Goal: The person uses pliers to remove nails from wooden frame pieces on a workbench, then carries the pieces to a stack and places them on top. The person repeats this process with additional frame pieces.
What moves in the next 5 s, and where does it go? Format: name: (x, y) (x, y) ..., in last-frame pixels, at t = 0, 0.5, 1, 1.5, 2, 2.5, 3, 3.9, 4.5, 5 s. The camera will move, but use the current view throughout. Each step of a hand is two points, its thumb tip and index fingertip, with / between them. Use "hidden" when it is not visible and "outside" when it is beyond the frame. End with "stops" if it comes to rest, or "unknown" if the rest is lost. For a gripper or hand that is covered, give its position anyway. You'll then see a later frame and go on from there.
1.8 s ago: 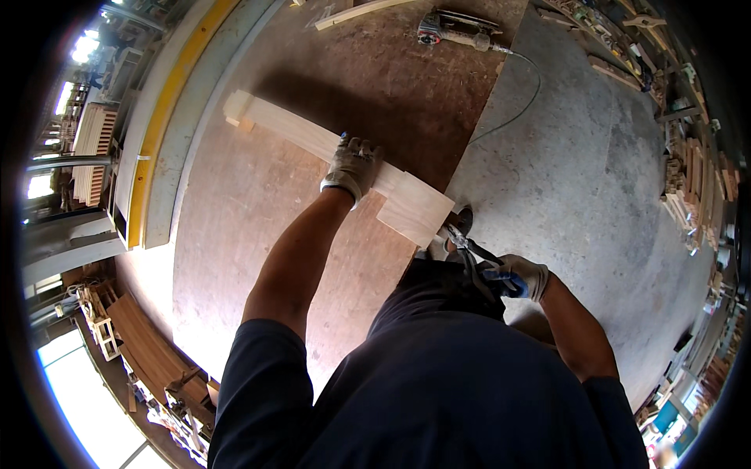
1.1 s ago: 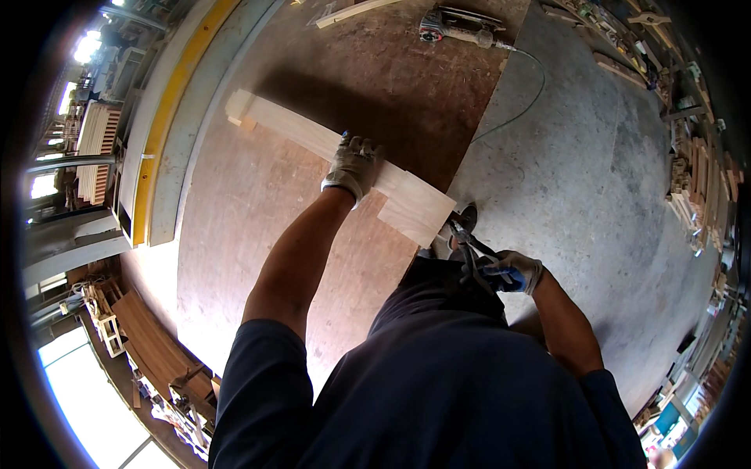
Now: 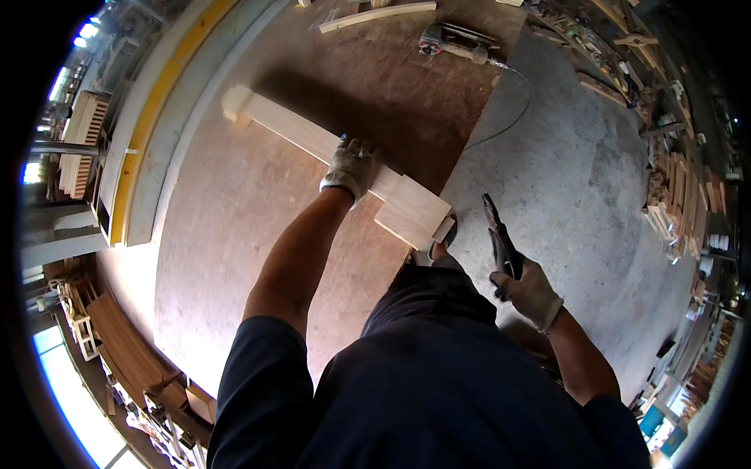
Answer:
wooden frame piece with block ends: (338, 152) (322, 194) (331, 180) (332, 172) (343, 150) stops
dark-handled pliers: (501, 240) (495, 264) (477, 240) (483, 253) (487, 240) (495, 210) (495, 192) (496, 180) (496, 204) (486, 218)
left hand: (371, 163)/(375, 150) (341, 217)/(356, 193) (361, 207)/(371, 171) (356, 201)/(371, 167) (364, 186)/(384, 149) (371, 165)/(384, 145) (378, 165)/(387, 146) (377, 176)/(393, 142) (377, 171)/(392, 143) (375, 162)/(382, 150)
right hand: (495, 272)/(496, 268) (492, 285)/(491, 286) (477, 261)/(477, 250) (485, 276)/(478, 269) (488, 261)/(486, 250) (505, 233)/(507, 214) (522, 207)/(518, 183) (519, 188)/(519, 184) (506, 222)/(515, 225) (485, 233)/(476, 236)

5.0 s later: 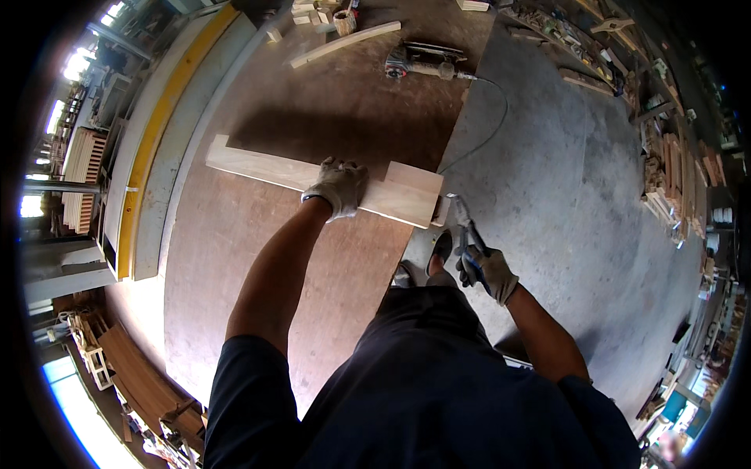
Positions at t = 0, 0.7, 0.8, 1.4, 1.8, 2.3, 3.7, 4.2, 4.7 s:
dark-handled pliers: (468, 234) (477, 230) (475, 225) (457, 230) (456, 230) (455, 214) (468, 216) (474, 223) (466, 234)
left hand: (354, 192)/(360, 178) (356, 201)/(366, 172) (356, 201)/(367, 171) (355, 184)/(360, 175) (353, 196)/(357, 177) (356, 184)/(362, 172) (361, 197)/(372, 169) (367, 185)/(368, 172) (353, 196)/(362, 175)
right hand: (468, 250)/(460, 254) (494, 249)/(495, 224) (498, 244)/(497, 217) (470, 245)/(470, 218) (470, 253)/(470, 221) (472, 228)/(472, 225) (478, 226)/(487, 232) (479, 244)/(498, 248) (479, 251)/(484, 246)

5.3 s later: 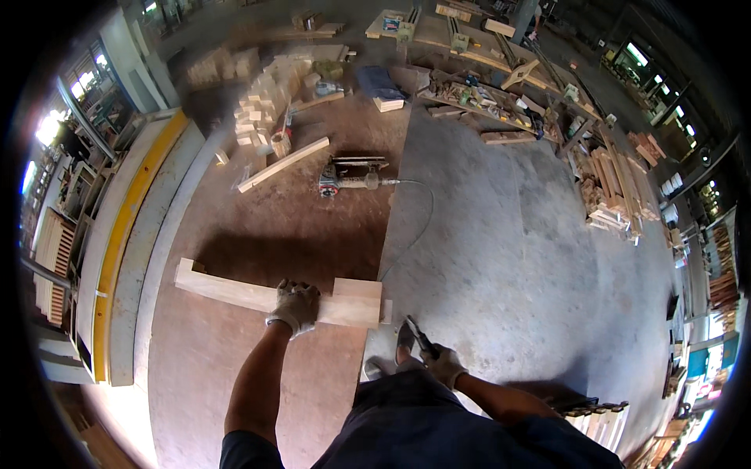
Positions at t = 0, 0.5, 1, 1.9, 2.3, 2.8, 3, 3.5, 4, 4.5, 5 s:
wooden frame piece with block ends: (278, 301) (299, 330) (313, 367) (303, 311) (199, 300) (282, 340) (289, 341) (275, 327) (276, 329) (277, 333) (295, 369)
dark-handled pliers: (422, 341) (480, 379) (462, 369) (460, 370) (459, 369) (461, 369) (461, 367) (459, 365) (460, 364) (467, 363) (459, 363)
left hand: (317, 301)/(316, 294) (351, 341)/(341, 311) (342, 375)/(321, 336) (313, 360)/(286, 343) (224, 316)/(216, 293) (241, 337)/(248, 330) (248, 343)/(256, 336) (245, 333)/(255, 322) (288, 342)/(283, 343) (311, 338)/(292, 310) (322, 375)/(307, 344)
right hand: (424, 354)/(427, 354) (473, 390)/(477, 391) (458, 384)/(464, 385) (455, 384)/(464, 387) (456, 385)/(463, 387) (459, 385)/(465, 386) (459, 384)/(464, 383) (457, 380)/(467, 383) (457, 381)/(463, 382) (461, 381)/(469, 383) (457, 378)/(463, 379)

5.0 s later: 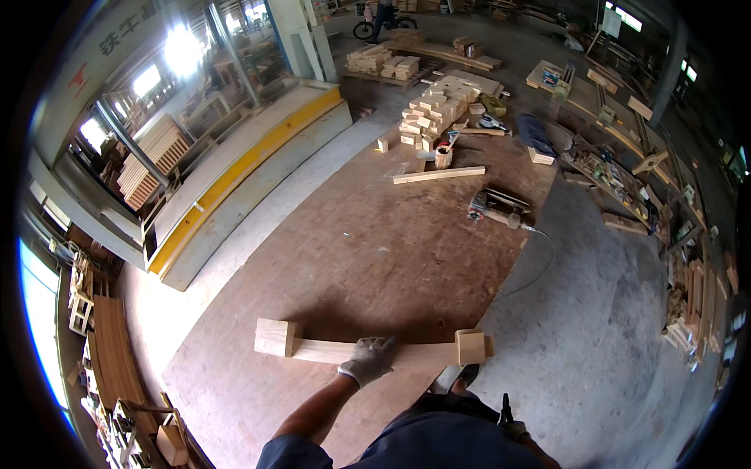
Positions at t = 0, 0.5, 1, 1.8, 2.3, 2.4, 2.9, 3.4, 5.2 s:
wooden frame piece with block ends: (372, 353) (373, 350) (383, 314) (384, 313) (382, 310) (384, 307) (388, 295) (387, 292) (381, 293)
dark-handled pliers: (506, 412) (506, 416) (512, 418) (493, 377) (499, 385) (504, 377) (511, 345) (513, 335) (513, 343)
left hand: (393, 369)/(395, 336) (361, 358)/(367, 334) (376, 310)/(381, 295) (410, 338)/(417, 308) (398, 330)/(414, 311) (402, 327)/(417, 303) (412, 325)/(423, 296) (413, 322)/(423, 299) (420, 320)/(425, 304)
right hand: (498, 424)/(501, 428) (497, 431)/(502, 435) (504, 423)/(502, 429) (490, 392)/(487, 398) (497, 400)/(498, 405) (502, 391)/(505, 397) (517, 360)/(524, 361) (528, 346)/(535, 344) (517, 356)/(525, 352)

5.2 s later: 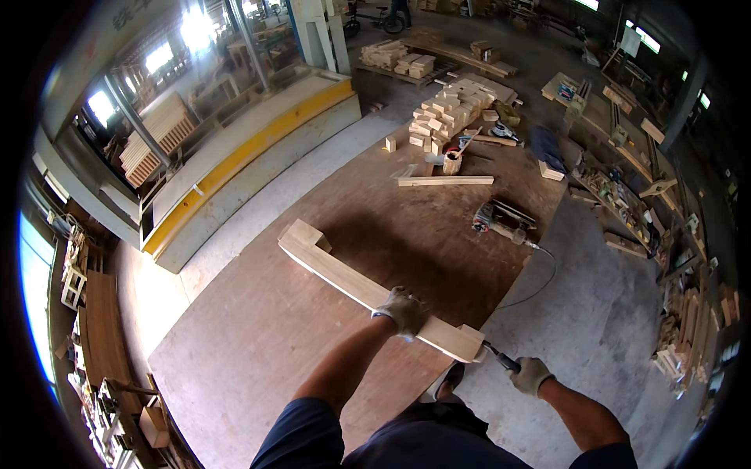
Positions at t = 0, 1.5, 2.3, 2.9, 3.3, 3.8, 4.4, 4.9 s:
dark-handled pliers: (505, 360) (504, 381) (504, 374) (507, 366) (504, 365) (502, 356) (505, 365) (499, 377)
right hand: (507, 374)/(516, 370) (502, 390)/(498, 395) (508, 390)/(512, 393) (517, 374)/(529, 377) (512, 371)/(514, 378) (514, 364)/(526, 360) (511, 378)/(523, 380) (501, 387)/(510, 387)

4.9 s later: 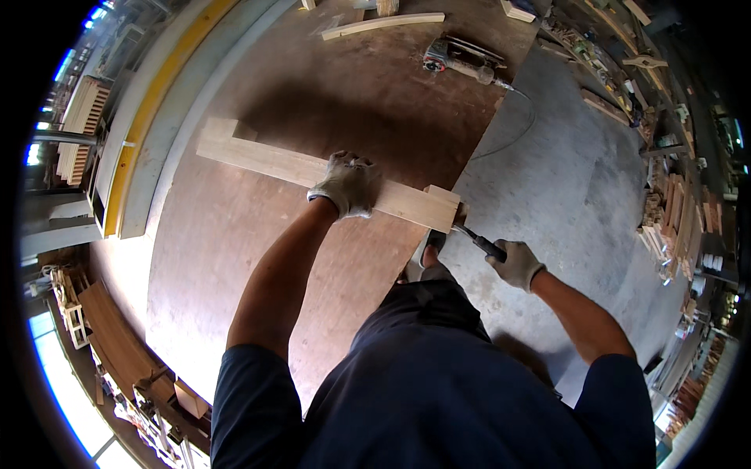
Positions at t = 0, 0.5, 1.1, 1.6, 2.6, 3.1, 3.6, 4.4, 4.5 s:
wooden frame piece with block ends: (326, 177) (328, 177) (312, 200) (312, 198) (314, 186) (313, 195) stops
dark-handled pliers: (486, 245) (482, 258) (500, 277) (497, 295) (510, 247) (495, 261) (471, 263) (478, 270) (477, 272)
left hand: (366, 205)/(375, 176) (366, 201)/(371, 179) (364, 221)/(371, 199) (339, 206)/(344, 193) (368, 202)/(374, 174) (380, 204)/(378, 200) (382, 211)/(382, 198) (368, 223)/(375, 196) (369, 223)/(375, 195)
right hand: (489, 258)/(499, 257) (475, 272)/(472, 278) (523, 241)/(519, 249) (624, 196)/(619, 203) (501, 262)/(500, 264) (489, 273)/(485, 275) (470, 277)/(470, 282) (486, 291)/(488, 285) (484, 293)/(486, 290)

